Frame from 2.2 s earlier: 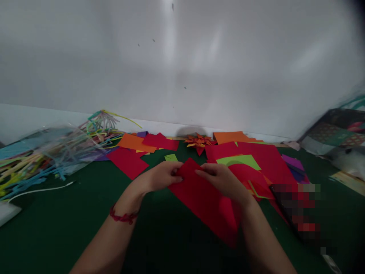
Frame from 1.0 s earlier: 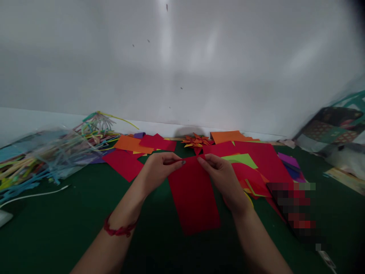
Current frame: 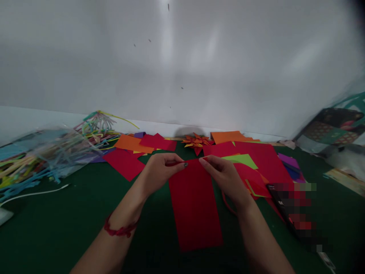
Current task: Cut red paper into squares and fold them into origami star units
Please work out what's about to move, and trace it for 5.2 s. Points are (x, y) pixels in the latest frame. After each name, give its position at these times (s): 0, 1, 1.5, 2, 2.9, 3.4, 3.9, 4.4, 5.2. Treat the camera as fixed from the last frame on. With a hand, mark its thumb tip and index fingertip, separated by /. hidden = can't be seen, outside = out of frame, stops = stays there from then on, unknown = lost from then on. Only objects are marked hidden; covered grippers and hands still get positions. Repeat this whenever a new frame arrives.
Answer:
red paper sheet: (195, 204) (196, 219) (207, 208) (209, 210) (205, 206) (209, 215) (205, 199) (205, 197) (200, 201)
left hand: (187, 163)/(186, 168) (187, 173)/(183, 182) (184, 168)/(179, 179) (185, 161)/(183, 177) unknown
right hand: (203, 161)/(200, 168) (192, 171)/(186, 176) (207, 162)/(202, 165) (210, 161)/(205, 164) (209, 158)/(205, 163) (212, 156)/(207, 159) (216, 154)/(210, 156) (219, 151)/(214, 154) (205, 161)/(201, 166)

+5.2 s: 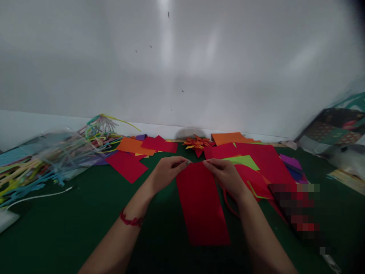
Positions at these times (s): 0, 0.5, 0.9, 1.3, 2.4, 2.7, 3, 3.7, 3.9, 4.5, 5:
red paper sheet: (201, 202) (203, 198) (205, 194) (205, 199) (204, 190) (198, 179) (194, 188) (190, 201) (190, 202) (189, 203) (189, 206)
left hand: (190, 163)/(192, 165) (186, 166)/(179, 177) (189, 164)/(186, 171) (191, 163)/(190, 174) (195, 165)/(189, 177) (189, 158)/(187, 166) (187, 163)/(183, 170) (178, 197)/(181, 186) (187, 215)/(191, 196) (188, 218)/(191, 197) (187, 219)/(191, 199)
right hand: (206, 163)/(202, 168) (207, 162)/(204, 168) (212, 160)/(208, 163) (211, 160)/(208, 165) (224, 151)/(221, 160) (222, 150)/(217, 155) (219, 154)/(215, 159) (211, 179)/(208, 181) (209, 181)/(206, 181) (194, 196)/(192, 181) (185, 184)/(187, 171)

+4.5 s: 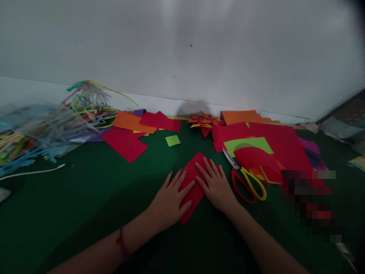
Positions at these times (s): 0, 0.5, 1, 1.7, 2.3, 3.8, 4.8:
red paper sheet: (193, 186) (193, 188) (194, 187) (193, 190) (197, 193) (182, 178) (192, 178)
left hand: (191, 201)/(196, 180) (191, 201)/(196, 181) (190, 204)/(200, 191) (172, 198)/(178, 179) (168, 191)/(175, 178) (176, 197)/(181, 195) (173, 190)/(177, 187)
right hand: (199, 178)/(197, 163) (189, 166)/(191, 152) (211, 163)/(208, 153) (213, 176)/(211, 161) (226, 177)/(223, 166) (211, 189)/(206, 189) (206, 200)/(204, 190)

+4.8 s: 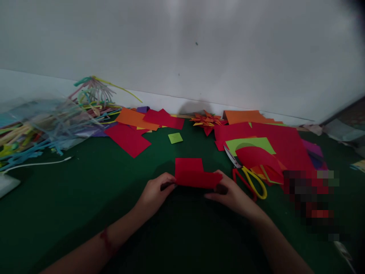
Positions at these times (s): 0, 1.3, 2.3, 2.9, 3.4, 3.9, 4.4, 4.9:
red paper sheet: (194, 174) (199, 160) (214, 172) (218, 176) (225, 174) (223, 178) (225, 180) (226, 181)
left hand: (175, 185)/(178, 183) (187, 156)/(188, 161) (201, 146)/(205, 148) (205, 151)/(204, 153) (210, 153)/(214, 152) (208, 155)/(213, 157) (208, 156)/(214, 156) (209, 154)/(213, 153)
right hand: (207, 196)/(205, 186) (215, 157)/(218, 150) (225, 144)/(216, 135) (224, 145)/(218, 143) (233, 144)/(228, 144) (231, 146)/(227, 145) (235, 147)/(229, 145) (235, 146)/(227, 145)

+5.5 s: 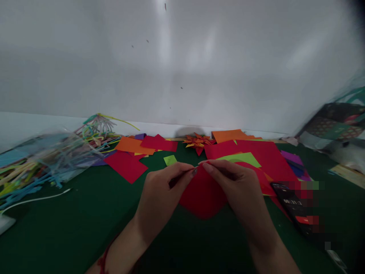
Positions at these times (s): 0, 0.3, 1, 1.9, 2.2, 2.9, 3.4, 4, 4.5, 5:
red paper sheet: (204, 192) (201, 191) (202, 195) (201, 193) (200, 193) (201, 186) (209, 181) (201, 191) stops
left hand: (192, 172)/(195, 172) (191, 170)/(196, 170) (188, 171)/(191, 174) (190, 171)/(192, 171) (190, 171)/(193, 171) (188, 170)/(189, 174) (189, 171)/(189, 175) (190, 171)/(196, 176) (189, 171)/(197, 175) (193, 173)/(196, 179)
right hand: (207, 166)/(202, 164) (204, 164)/(199, 163) (203, 167)/(198, 166) (202, 167)/(198, 165) (202, 167)/(197, 165) (202, 160)/(200, 161) (213, 155)/(211, 154) (198, 165)/(195, 164) (199, 165)/(196, 167) (201, 164)/(198, 166)

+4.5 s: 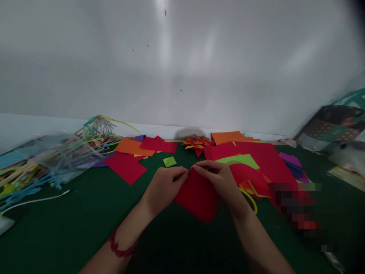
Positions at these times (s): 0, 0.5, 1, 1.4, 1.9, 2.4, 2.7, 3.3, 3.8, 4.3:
red paper sheet: (198, 194) (201, 193) (203, 181) (203, 179) (201, 177) (200, 174) (196, 171) (196, 170) (194, 171) (189, 189)
left hand: (187, 173)/(196, 177) (191, 175)/(194, 181) (188, 172)/(191, 176) (188, 165)/(190, 177) (192, 167)/(192, 176) (192, 166)/(195, 171) (183, 162)/(183, 171) (179, 162)/(181, 170) (173, 158)/(179, 158) (185, 170)/(185, 177)
right hand: (197, 167)/(194, 169) (199, 165)/(196, 167) (207, 157)/(205, 156) (210, 156)/(209, 154) (212, 154)/(210, 154) (213, 154)/(211, 153) (210, 156)/(208, 154) (212, 155)/(211, 153) (206, 158)/(205, 156) (192, 170)/(188, 170)

